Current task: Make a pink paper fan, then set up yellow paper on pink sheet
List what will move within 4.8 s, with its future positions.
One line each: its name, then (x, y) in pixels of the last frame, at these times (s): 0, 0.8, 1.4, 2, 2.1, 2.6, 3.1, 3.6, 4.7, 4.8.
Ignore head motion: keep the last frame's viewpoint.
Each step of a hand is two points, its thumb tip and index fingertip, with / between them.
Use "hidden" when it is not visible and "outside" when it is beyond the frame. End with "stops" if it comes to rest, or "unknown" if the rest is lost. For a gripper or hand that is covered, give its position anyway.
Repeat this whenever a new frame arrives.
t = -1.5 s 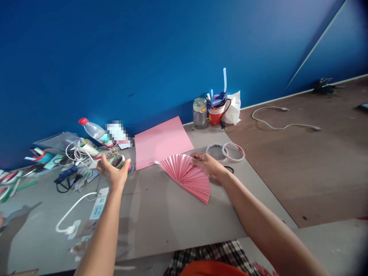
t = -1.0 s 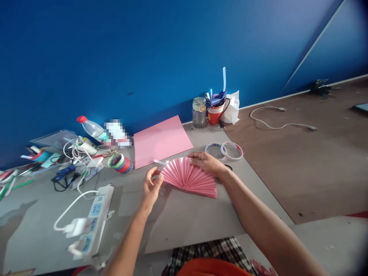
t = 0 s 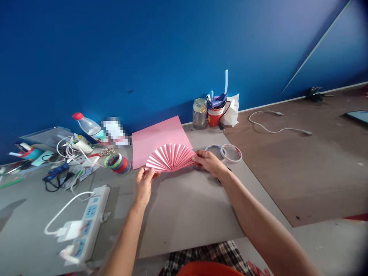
pink pleated semicircular paper fan: (171, 158) (172, 151) (169, 150) (162, 157) (160, 156) (161, 149) (171, 147) (167, 148) (162, 148) (162, 149)
left hand: (155, 168)/(152, 169) (155, 164)/(153, 166) (150, 164)/(149, 163) (164, 169)/(164, 169) (162, 168)/(162, 168) (163, 162)/(164, 163) (171, 159)/(172, 161) (166, 159)/(166, 161) (162, 159)/(160, 161) (162, 159)/(160, 161)
right hand: (192, 160)/(193, 160) (194, 152)/(197, 155) (191, 153)/(194, 155) (185, 160)/(184, 153) (184, 162)/(182, 157) (187, 167)/(182, 155) (185, 159)/(185, 163) (180, 163)/(180, 168) (184, 160)/(184, 164) (183, 160)/(184, 164)

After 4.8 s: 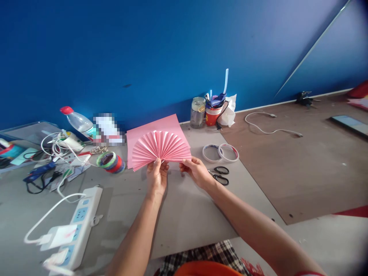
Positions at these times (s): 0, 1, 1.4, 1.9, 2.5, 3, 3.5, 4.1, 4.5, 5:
pink pleated semicircular paper fan: (160, 147) (161, 148) (162, 147) (164, 148) (166, 148) (167, 146) (168, 148) (168, 149) (169, 153) (167, 163)
left hand: (160, 158)/(158, 160) (159, 159)/(156, 161) (157, 159)/(158, 162) (151, 159)/(148, 162) (149, 160)/(145, 163) (143, 158)/(144, 160) (140, 157)/(141, 159) (143, 159)/(140, 161) (135, 175)/(134, 173) (143, 193)/(140, 188)

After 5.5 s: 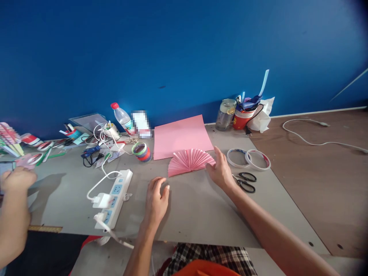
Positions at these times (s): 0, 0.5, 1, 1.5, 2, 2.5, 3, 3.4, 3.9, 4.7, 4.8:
left hand: (168, 186)/(167, 180) (182, 187)/(181, 176) (181, 189)/(181, 175) (141, 169)/(103, 165) (181, 183)/(183, 174) (182, 183)/(182, 173) (172, 177)/(171, 166) (155, 166)/(153, 162) (140, 174)/(137, 169) (143, 180)/(136, 171) (153, 179)/(147, 168)
right hand: (208, 164)/(213, 148) (200, 172)/(195, 170) (198, 175)/(195, 173) (198, 176)/(195, 173) (199, 175)/(195, 172) (202, 172)/(200, 172) (201, 171)/(197, 171) (200, 172)/(197, 172) (199, 172)/(195, 171) (201, 170)/(196, 167) (202, 169)/(196, 166)

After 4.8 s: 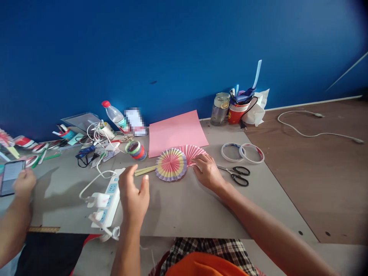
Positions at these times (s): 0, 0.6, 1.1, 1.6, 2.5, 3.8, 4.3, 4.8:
round multicolored paper fan with handle: (171, 164) (172, 157) (185, 128) (190, 131) (195, 132) (183, 132) (183, 131) (167, 114)
left hand: (145, 177)/(138, 167) (148, 173)/(150, 171) (177, 160)/(179, 158) (189, 161)/(192, 161) (192, 162)/(193, 162) (188, 161)/(190, 161) (188, 163)/(190, 158) (174, 146)/(172, 144)
right hand: (195, 165)/(189, 162) (197, 163)/(191, 160) (192, 162)/(190, 155) (198, 154)/(197, 155) (204, 149)/(203, 154) (204, 153)/(200, 150) stops

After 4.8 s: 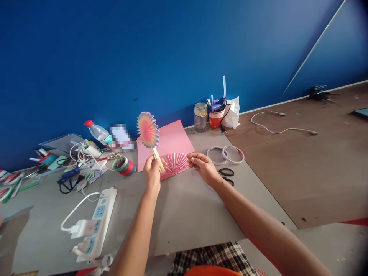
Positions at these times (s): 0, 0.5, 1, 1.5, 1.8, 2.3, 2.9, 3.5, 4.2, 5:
round multicolored paper fan with handle: (148, 130) (175, 131) (184, 138) (186, 140) (186, 140) (182, 138) (162, 141) (164, 142) (181, 131) (178, 135)
left hand: (161, 158)/(159, 156) (186, 158)/(183, 158) (154, 160)/(155, 154) (154, 165)/(153, 156) (154, 164)/(154, 156) (154, 160)/(156, 153) (170, 154)/(168, 159) (167, 157)/(168, 158) (188, 193)/(183, 176) (191, 194)/(183, 177)
right hand: (191, 159)/(188, 157) (183, 167)/(180, 161) (189, 161)/(189, 160) (191, 158)/(192, 159) (192, 161)/(194, 159) (190, 163)/(191, 160) (186, 165)/(186, 154) (187, 165)/(183, 158) (192, 156)/(190, 156) (189, 158)/(188, 159)

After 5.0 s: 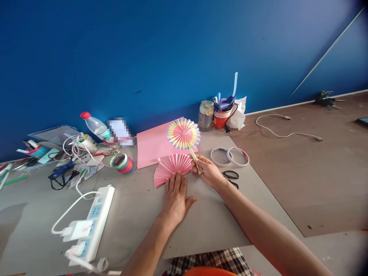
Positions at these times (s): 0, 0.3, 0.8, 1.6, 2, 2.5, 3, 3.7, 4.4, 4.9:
pink pleated semicircular paper fan: (173, 166) (173, 166) (173, 166) (173, 166) (173, 166) (176, 170) (174, 171) (174, 177) (167, 169) (162, 162)
round multicolored paper fan with handle: (183, 133) (178, 140) (180, 140) (195, 134) (193, 139) stops
left hand: (194, 196)/(186, 178) (193, 196)/(186, 178) (194, 196)/(187, 178) (158, 179)/(157, 170) (159, 175)/(155, 167) (164, 172)/(160, 170) (165, 172)/(160, 166) (164, 171)/(165, 166) (145, 163)/(141, 158) (165, 169)/(164, 169)
right hand: (194, 159)/(193, 160) (197, 160)/(190, 158) (199, 162)/(192, 160) (205, 154)/(203, 150) (195, 158)/(192, 151) (193, 161)/(190, 153) (188, 162)/(186, 151) (190, 164)/(185, 155) unknown

